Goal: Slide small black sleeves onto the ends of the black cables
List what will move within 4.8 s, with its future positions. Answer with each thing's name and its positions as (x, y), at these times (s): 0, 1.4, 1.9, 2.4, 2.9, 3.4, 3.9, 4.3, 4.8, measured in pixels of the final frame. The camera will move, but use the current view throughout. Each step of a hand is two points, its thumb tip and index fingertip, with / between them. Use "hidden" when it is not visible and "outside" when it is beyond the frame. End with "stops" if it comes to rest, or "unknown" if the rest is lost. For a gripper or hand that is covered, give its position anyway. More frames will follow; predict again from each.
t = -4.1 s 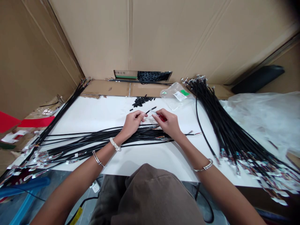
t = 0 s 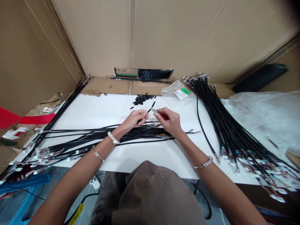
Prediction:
red thread snips: (160, 114) (171, 107) (173, 110) (175, 111) (177, 111) (180, 112) stops
black cable: (93, 137) (92, 137) (93, 137) (93, 135) (92, 131) (92, 131) (92, 127) stops
small black sleeve: (153, 104) (152, 104) (153, 104) (159, 112) (157, 117) (154, 117) (151, 118) (149, 117) hidden
left hand: (149, 110)/(147, 119) (149, 109)/(148, 119) (149, 111)/(149, 118) (152, 117)/(152, 123) (152, 119)/(151, 124) (150, 118)/(150, 122) (150, 118)/(150, 120) (152, 118)/(152, 114) (152, 118)/(152, 120)
right hand: (155, 114)/(156, 115) (166, 106)/(166, 106) (171, 110)/(169, 110) (168, 106)/(162, 102) (158, 117)/(157, 118) (155, 115)/(157, 120) stops

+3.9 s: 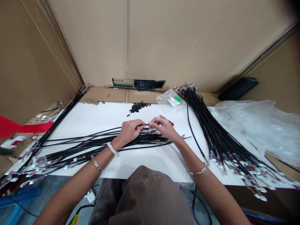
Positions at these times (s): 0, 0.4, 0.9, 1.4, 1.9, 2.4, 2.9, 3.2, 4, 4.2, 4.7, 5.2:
small black sleeve: (161, 122) (161, 122) (161, 122) (161, 122) (158, 118) (149, 120) (150, 117) (148, 121) (148, 120) (148, 120) (143, 123) (147, 122)
right hand: (149, 123)/(150, 128) (150, 121)/(152, 126) (148, 122)/(151, 127) (163, 116)/(162, 118) (158, 119)/(159, 118) (149, 121)/(150, 122) (151, 119)/(152, 119) (151, 122)/(149, 120) (150, 121)/(150, 120) (150, 121)/(150, 121) (147, 123)/(147, 123) (150, 120)/(151, 122)

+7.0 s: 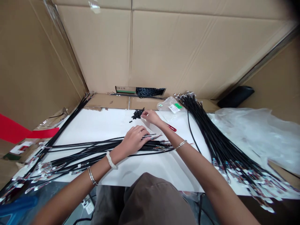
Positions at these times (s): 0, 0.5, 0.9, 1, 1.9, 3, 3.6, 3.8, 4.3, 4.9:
black cable: (95, 143) (101, 142) (101, 142) (101, 142) (101, 142) hidden hidden hidden hidden hidden
black cable: hidden hidden (52, 134) (51, 132) (46, 123) (88, 136) (89, 138) stops
small black sleeve: hidden hidden hidden hidden (150, 116) (153, 118) (149, 123) (147, 124) (144, 127) hidden
left hand: (151, 138)/(149, 136) (93, 109)/(91, 107) (85, 110)/(85, 110) (85, 109)/(83, 107) (92, 95)/(91, 92) (138, 124)/(141, 122) (139, 126)/(141, 127) (140, 127)/(142, 128) (141, 128)/(143, 129) (142, 126)/(144, 127)
right hand: (143, 115)/(142, 116) (139, 114)/(140, 114) (140, 114)/(140, 114) (139, 114)/(139, 114) (148, 117)/(151, 118) (153, 117)/(155, 117) (149, 120)/(149, 121) (146, 122)/(147, 128) (144, 127)/(145, 128) (144, 124)/(145, 128)

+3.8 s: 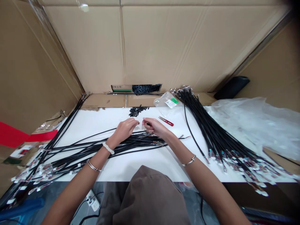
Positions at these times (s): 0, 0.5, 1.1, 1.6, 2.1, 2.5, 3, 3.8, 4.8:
small black sleeve: (143, 121) (140, 124) hidden hidden hidden (141, 121) (140, 121) (137, 124) (134, 124)
left hand: (136, 124)/(139, 125) (137, 125)/(140, 125) (139, 123)/(140, 124) (140, 124)/(141, 124) (139, 123)/(141, 124) (138, 122)/(139, 123) (138, 122)/(140, 123) (139, 125)/(139, 119) (133, 125)/(133, 130)
right hand: (142, 118)/(144, 124) (140, 123)/(142, 124) (141, 121)/(142, 124) (141, 122)/(143, 124) (144, 124)/(141, 121) (141, 121)/(144, 121) (141, 121)/(142, 121) (139, 123)/(140, 123) (135, 124)/(136, 125)

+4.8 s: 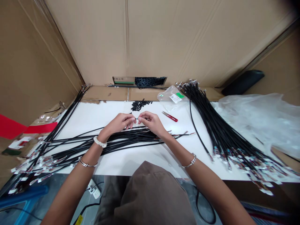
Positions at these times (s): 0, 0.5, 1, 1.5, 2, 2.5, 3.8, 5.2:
red thread snips: (171, 117) (171, 117) (171, 117) (167, 115) (155, 111) (144, 118) (144, 119) (142, 120)
right hand: (138, 118)/(139, 119) (138, 117)/(138, 117) (167, 111)/(164, 113) (169, 117)/(167, 114) (155, 111)/(155, 111) (142, 119)/(140, 117) (142, 117)/(144, 115) (142, 119)/(144, 118)

